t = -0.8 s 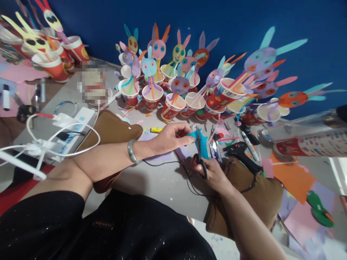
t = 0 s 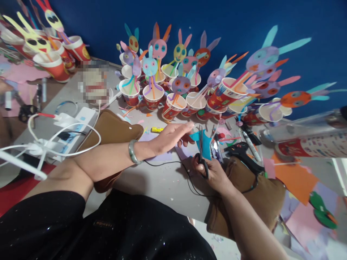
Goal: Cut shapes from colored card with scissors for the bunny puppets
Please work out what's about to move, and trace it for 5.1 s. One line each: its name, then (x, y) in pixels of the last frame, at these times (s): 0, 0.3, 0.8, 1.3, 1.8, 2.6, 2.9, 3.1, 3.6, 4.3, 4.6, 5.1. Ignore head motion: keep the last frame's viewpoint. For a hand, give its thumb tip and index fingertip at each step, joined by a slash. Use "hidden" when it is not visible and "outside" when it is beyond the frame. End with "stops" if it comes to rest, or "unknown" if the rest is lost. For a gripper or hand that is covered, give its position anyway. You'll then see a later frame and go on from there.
turquoise card piece: (203, 144) (203, 144) (202, 143) (203, 145) (203, 144) (202, 143) (202, 142) (202, 142) (201, 141) (200, 139) (200, 138) (199, 137)
left hand: (196, 124)/(192, 140) (204, 139)/(192, 141) (200, 142)/(191, 141) (200, 144)/(191, 143) (199, 144)/(190, 143) (201, 143)/(189, 142) (199, 143)/(188, 142) (198, 141)/(188, 142) (197, 141)/(188, 141) (196, 138)/(189, 139) (195, 136)/(190, 137) (201, 138)/(190, 140)

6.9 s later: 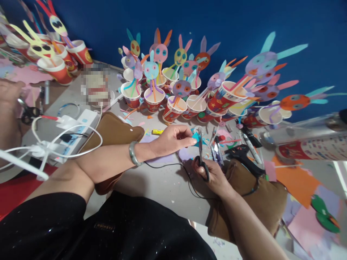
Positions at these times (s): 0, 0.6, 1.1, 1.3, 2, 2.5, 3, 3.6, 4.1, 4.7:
turquoise card piece: (197, 139) (196, 135) (197, 134) (197, 135) (196, 132) (194, 130) (196, 126) (197, 126) (195, 128) (194, 130)
left hand: (199, 142)/(189, 142) (197, 139)/(189, 141) (198, 141)/(191, 142) (199, 144)/(191, 144) (199, 143)/(191, 143) (198, 141)/(191, 142) (198, 140)/(191, 140) (205, 145)/(191, 143) (203, 148)/(189, 145) (203, 147)/(190, 145)

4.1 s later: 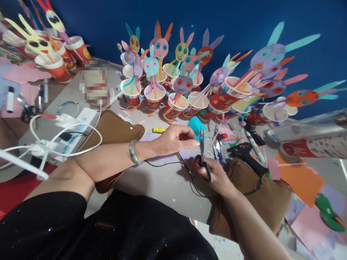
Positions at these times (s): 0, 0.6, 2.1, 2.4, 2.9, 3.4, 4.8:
black-handled scissors: (202, 157) (202, 157) (203, 155) (208, 152) (209, 148) (231, 149) (287, 158)
turquoise card piece: (197, 126) (196, 128) (188, 143) (181, 142) (181, 142) (182, 144) (247, 150)
small turquoise card circle: hidden hidden (197, 135) (193, 115) (134, 161) hidden (131, 164)
left hand: (205, 146)/(191, 144) (205, 146)/(192, 143) (197, 138)/(190, 139) (194, 119)/(188, 123) (133, 159)/(135, 162) (166, 140)/(170, 143) (182, 139)/(186, 138)
right hand: (197, 167)/(200, 172) (199, 168)/(201, 173) (198, 165)/(201, 173) (199, 161)/(204, 169) (196, 155)/(200, 164) (215, 148)/(212, 161) (259, 158)/(263, 159)

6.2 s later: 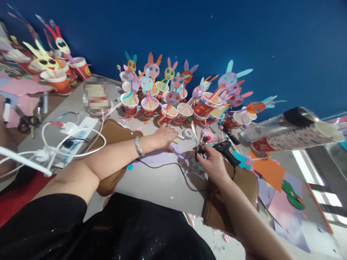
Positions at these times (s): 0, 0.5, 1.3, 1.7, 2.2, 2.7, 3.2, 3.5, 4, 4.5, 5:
black-handled scissors: (198, 146) (195, 147) (202, 149) (206, 153) (216, 150) (206, 151) (218, 151) (219, 149) (192, 151) (198, 152) (199, 152)
lilac card piece: (179, 149) (179, 149) (188, 150) (185, 155) (192, 135) (192, 136) (188, 137) (187, 133) (184, 125) (186, 136) (186, 137)
left hand: (173, 150)/(173, 140) (174, 146)/(172, 145) (182, 137)/(187, 136) (179, 155)/(174, 153) (190, 143)/(187, 141) (196, 143)/(187, 145) (194, 145)/(189, 147) (195, 138)/(190, 141) (194, 126)/(191, 132) (197, 139)/(195, 147) (200, 139)/(196, 149)
right hand: (195, 152)/(200, 155) (189, 153)/(195, 155) (196, 156)/(199, 156) (193, 155)/(197, 154) (197, 149)/(193, 148) (188, 154)/(193, 156) (197, 151)/(197, 155) (200, 149)/(198, 152) (187, 163)/(186, 163) (194, 162)/(189, 162) (195, 161)/(188, 161)

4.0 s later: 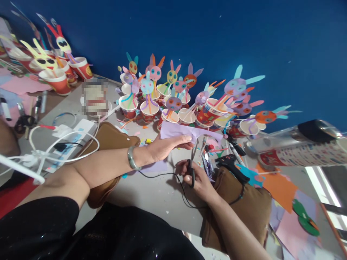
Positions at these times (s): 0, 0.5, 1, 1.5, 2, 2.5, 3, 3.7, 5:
black-handled scissors: (192, 162) (198, 164) (199, 164) (199, 164) stops
lilac card piece: (184, 133) (186, 144) stops
left hand: (194, 137)/(192, 142) (197, 150)/(195, 158) (200, 151)/(196, 161) (200, 152)/(196, 161) (201, 152)/(196, 163) (203, 153)/(197, 162) (200, 153)/(197, 161) (202, 152)/(196, 159) (197, 152)/(190, 156)
right hand: (185, 176)/(185, 174) (193, 177)/(187, 174) (194, 176)/(187, 173) (195, 176)/(188, 175) (197, 176)/(188, 176) (198, 175)/(188, 177) (198, 172)/(188, 176) (199, 174)/(190, 177) (199, 175)/(191, 179)

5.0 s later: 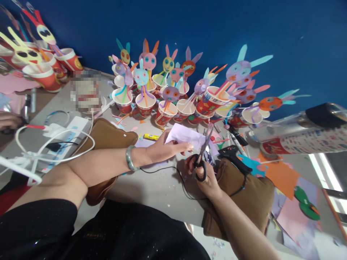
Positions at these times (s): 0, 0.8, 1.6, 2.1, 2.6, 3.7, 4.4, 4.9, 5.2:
black-handled scissors: (201, 155) (201, 155) (201, 155) (200, 155) (200, 155) (200, 155) (212, 152) (217, 152) (219, 155)
lilac card piece: (187, 138) (186, 139) (186, 135) (185, 132) (185, 130) (184, 126) (197, 143) (204, 148) (204, 140)
left hand: (196, 145)/(189, 149) (199, 147)/(189, 150) (192, 144)/(186, 152) (192, 142)/(187, 148) (193, 141)/(186, 145) (190, 137)/(184, 138) (189, 148)/(185, 147) (197, 163)/(190, 156) (199, 150)/(187, 150)
right hand: (199, 168)/(191, 172) (199, 170)/(192, 172) (198, 170)/(193, 174) (197, 170)/(192, 175) (196, 170)/(191, 175) (197, 170)/(191, 175) (194, 160)/(192, 164) (196, 156)/(199, 164) (197, 156)/(195, 160)

